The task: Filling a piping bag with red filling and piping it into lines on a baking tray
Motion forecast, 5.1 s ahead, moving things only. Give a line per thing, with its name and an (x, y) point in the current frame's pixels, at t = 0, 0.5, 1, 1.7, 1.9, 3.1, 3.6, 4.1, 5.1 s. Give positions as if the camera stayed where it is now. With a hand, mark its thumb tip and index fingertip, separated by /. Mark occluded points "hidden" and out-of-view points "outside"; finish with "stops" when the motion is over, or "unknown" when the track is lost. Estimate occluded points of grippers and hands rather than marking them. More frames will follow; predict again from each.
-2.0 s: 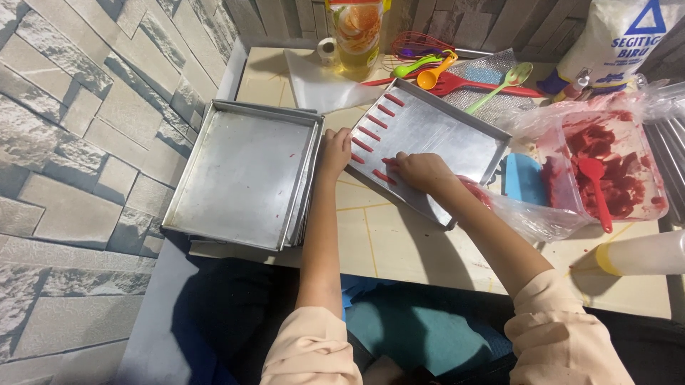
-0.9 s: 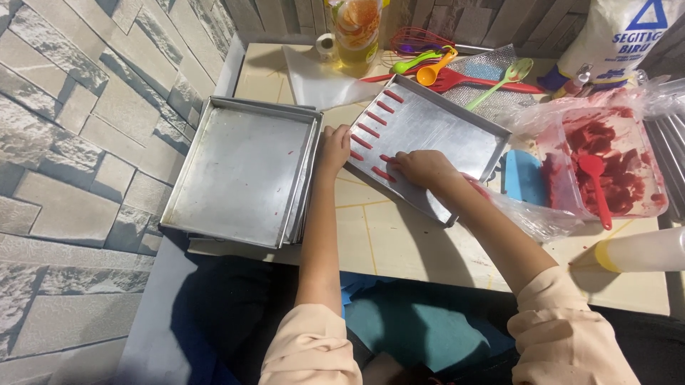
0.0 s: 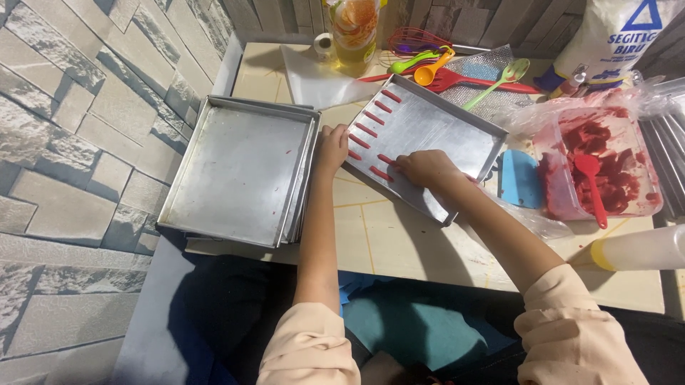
clear piping bag with red filling: (476, 188) (473, 189) (472, 190) (472, 202) (468, 199) (469, 206) (501, 189) (460, 190) (480, 192)
metal baking tray with red piped lines: (424, 147) (423, 147) (423, 146) (421, 148) (419, 148) (413, 155) (411, 166) stops
left hand: (346, 132)/(347, 132) (345, 131)/(347, 132) (346, 132)/(348, 132) (344, 132)/(347, 129) (346, 136)/(345, 128) (364, 205)/(377, 189) (361, 206)/(370, 190) (365, 203)/(369, 186) (371, 203)/(368, 191)
right hand: (396, 167)/(403, 166) (399, 168)/(404, 168) (406, 170)/(407, 170) (419, 170)/(424, 163) (426, 161)/(439, 150) (431, 149)/(442, 158) (433, 152)/(453, 160) (416, 152)/(422, 149) (397, 152)/(414, 158)

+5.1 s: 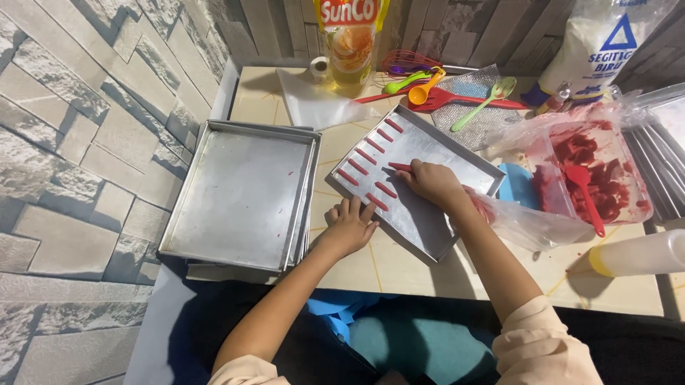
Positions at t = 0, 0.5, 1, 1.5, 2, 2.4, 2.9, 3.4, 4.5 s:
clear piping bag with red filling: (483, 207) (480, 209) (482, 208) (485, 208) (487, 208) (488, 206) (488, 204) (493, 207) (497, 210)
right hand: (400, 171)/(416, 176) (397, 173)/(414, 180) (399, 177)/(414, 184) (398, 179)/(413, 184) (404, 178)/(417, 186) (401, 178)/(416, 187) (404, 180)/(421, 190) (408, 184)/(426, 194) (409, 186)/(428, 194)

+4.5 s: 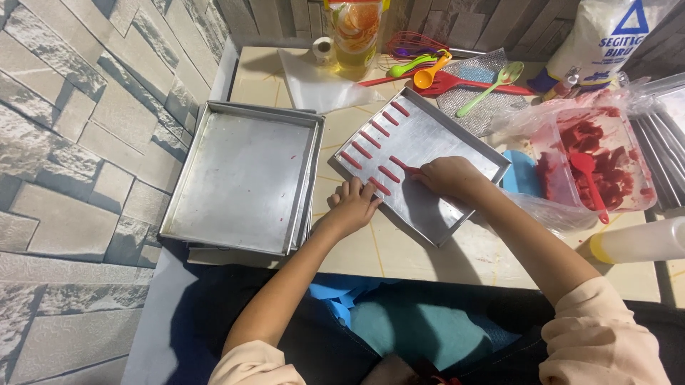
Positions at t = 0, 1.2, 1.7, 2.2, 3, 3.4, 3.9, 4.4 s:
clear piping bag with red filling: (503, 197) (489, 201) (500, 194) (500, 191) (497, 186) stops
right hand: (414, 171)/(433, 180) (435, 161)/(446, 163) (420, 151)/(431, 149) (416, 149)/(428, 150) (451, 143)/(451, 139) (407, 145)/(423, 145) (409, 152)/(423, 150) (403, 151)/(417, 152)

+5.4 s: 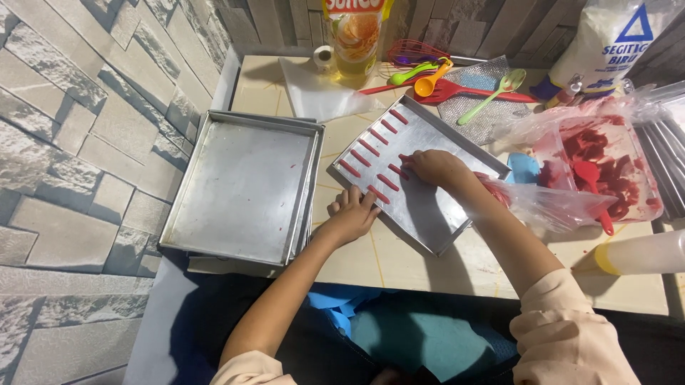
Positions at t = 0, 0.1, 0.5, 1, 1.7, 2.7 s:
right hand: (399, 160)/(413, 163) (401, 159)/(415, 162) (406, 161)/(418, 166) (403, 163)/(416, 168) (406, 165)/(419, 168) (410, 170)/(423, 173)

